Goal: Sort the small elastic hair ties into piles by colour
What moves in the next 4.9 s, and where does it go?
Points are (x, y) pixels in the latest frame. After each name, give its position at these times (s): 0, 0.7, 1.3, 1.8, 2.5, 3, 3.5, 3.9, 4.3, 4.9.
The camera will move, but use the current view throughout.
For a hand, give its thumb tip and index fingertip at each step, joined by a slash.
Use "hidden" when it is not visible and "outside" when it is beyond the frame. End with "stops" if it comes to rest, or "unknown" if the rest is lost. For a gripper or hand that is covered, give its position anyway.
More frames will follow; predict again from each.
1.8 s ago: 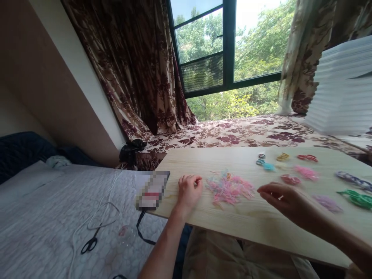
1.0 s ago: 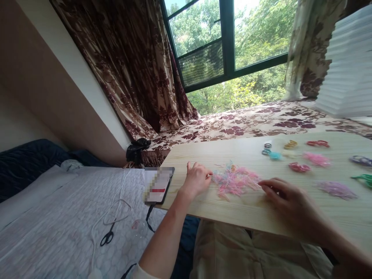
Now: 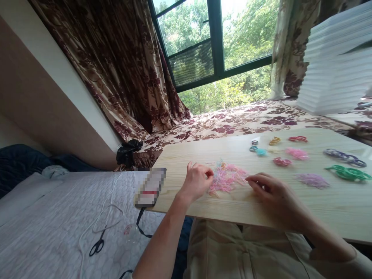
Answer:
small pale elastic hair tie: (213, 176) (246, 180) (262, 147) hidden hidden hidden hidden hidden hidden hidden
left hand: (210, 176)/(215, 178) (238, 179)/(242, 184) (195, 169)/(200, 169) (197, 170)/(201, 171) (209, 173)/(214, 171) (210, 185)/(214, 187) (206, 189)/(211, 190) (204, 196)/(214, 198) (212, 188)/(217, 188) (212, 186)/(215, 190)
right hand: (249, 180)/(245, 183) (250, 180)/(247, 186) (257, 147)/(259, 143) (267, 161)/(269, 167) (249, 180)/(243, 182) stops

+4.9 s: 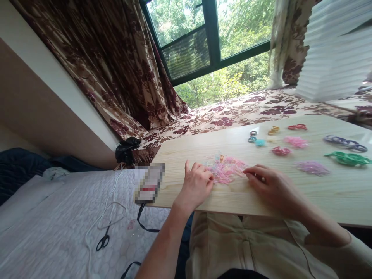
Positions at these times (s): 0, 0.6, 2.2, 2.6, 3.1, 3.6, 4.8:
small lilac elastic hair tie: (213, 179) (213, 179) (311, 167) hidden hidden hidden hidden
left hand: (211, 179)/(214, 183) (212, 179)/(215, 183) (224, 158)/(226, 158) (205, 156)/(207, 153) (194, 160)/(195, 159) (195, 161)/(198, 161) (194, 162)/(197, 161)
right hand: (249, 172)/(243, 175) (249, 172)/(243, 175) (313, 171)/(308, 170) (306, 168)/(297, 160) (272, 174)/(263, 169) (271, 172)/(266, 172) (248, 163)/(246, 166)

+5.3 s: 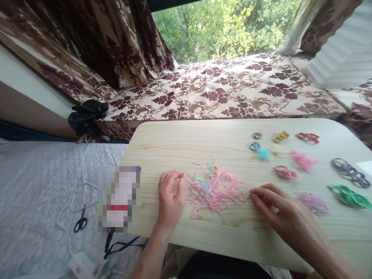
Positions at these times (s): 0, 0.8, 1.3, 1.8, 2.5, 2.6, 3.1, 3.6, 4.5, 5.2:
small lilac elastic hair tie: (248, 192) (247, 201) (257, 207) (323, 209) hidden hidden hidden hidden hidden hidden
small lilac elastic hair tie: hidden hidden hidden hidden hidden hidden (250, 195) (250, 199) (266, 196) (319, 207)
right hand: (254, 193)/(250, 195) (256, 200)/(253, 206) (260, 205)/(259, 212) (334, 211)/(329, 214) (260, 209)/(245, 201) (257, 207)/(241, 199) (260, 198)/(254, 199) (254, 199)/(253, 208) (273, 200)/(271, 204) (331, 214)/(326, 216)

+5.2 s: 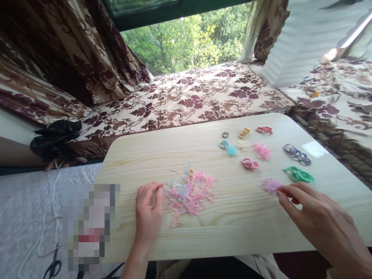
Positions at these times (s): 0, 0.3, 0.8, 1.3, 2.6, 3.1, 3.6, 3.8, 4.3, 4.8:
small lilac elastic hair tie: hidden hidden hidden hidden (210, 194) (219, 198) (220, 196) (222, 198) (275, 189) hidden
right hand: (283, 194)/(283, 196) (256, 212)/(251, 210) (274, 215)/(265, 198) (217, 208)/(211, 199) (213, 195)/(213, 197) (226, 197)/(224, 197) (228, 197)/(226, 197) (224, 196)/(225, 201) (283, 193)/(280, 192) (224, 207)/(217, 203)

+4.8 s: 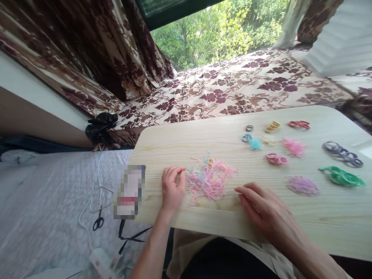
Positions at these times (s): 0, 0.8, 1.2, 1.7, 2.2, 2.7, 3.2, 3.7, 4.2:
right hand: (242, 195)/(235, 192) (237, 192)/(232, 190) (235, 185)/(232, 184) (232, 182)/(232, 187) (235, 183)/(237, 190) (253, 192)/(252, 195) (243, 193)/(237, 193) (237, 181)/(240, 188) (264, 170)/(264, 174)

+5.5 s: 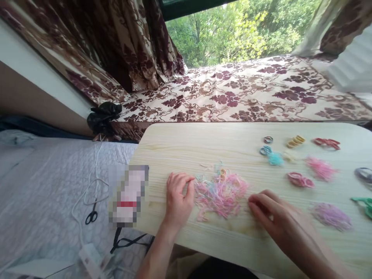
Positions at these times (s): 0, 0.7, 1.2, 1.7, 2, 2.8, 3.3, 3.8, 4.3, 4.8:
small light blue elastic hair tie: hidden (234, 187) (252, 188) (272, 200) (269, 199) (280, 160) hidden hidden hidden hidden
left hand: (191, 181)/(195, 180) (190, 181)/(195, 180) (190, 181)/(195, 180) (191, 181)/(196, 180) (192, 180)/(196, 181) (191, 181)/(196, 181) (191, 180)/(196, 180) (193, 175)/(198, 175) (192, 172)/(197, 177) (191, 175)/(196, 179)
right hand: (253, 200)/(251, 205) (237, 188)/(237, 194) (256, 190)/(254, 193) (286, 202)/(282, 201) (275, 198)/(276, 205) (284, 161)/(282, 164) (249, 201)/(243, 191) (251, 200)/(245, 191) stops

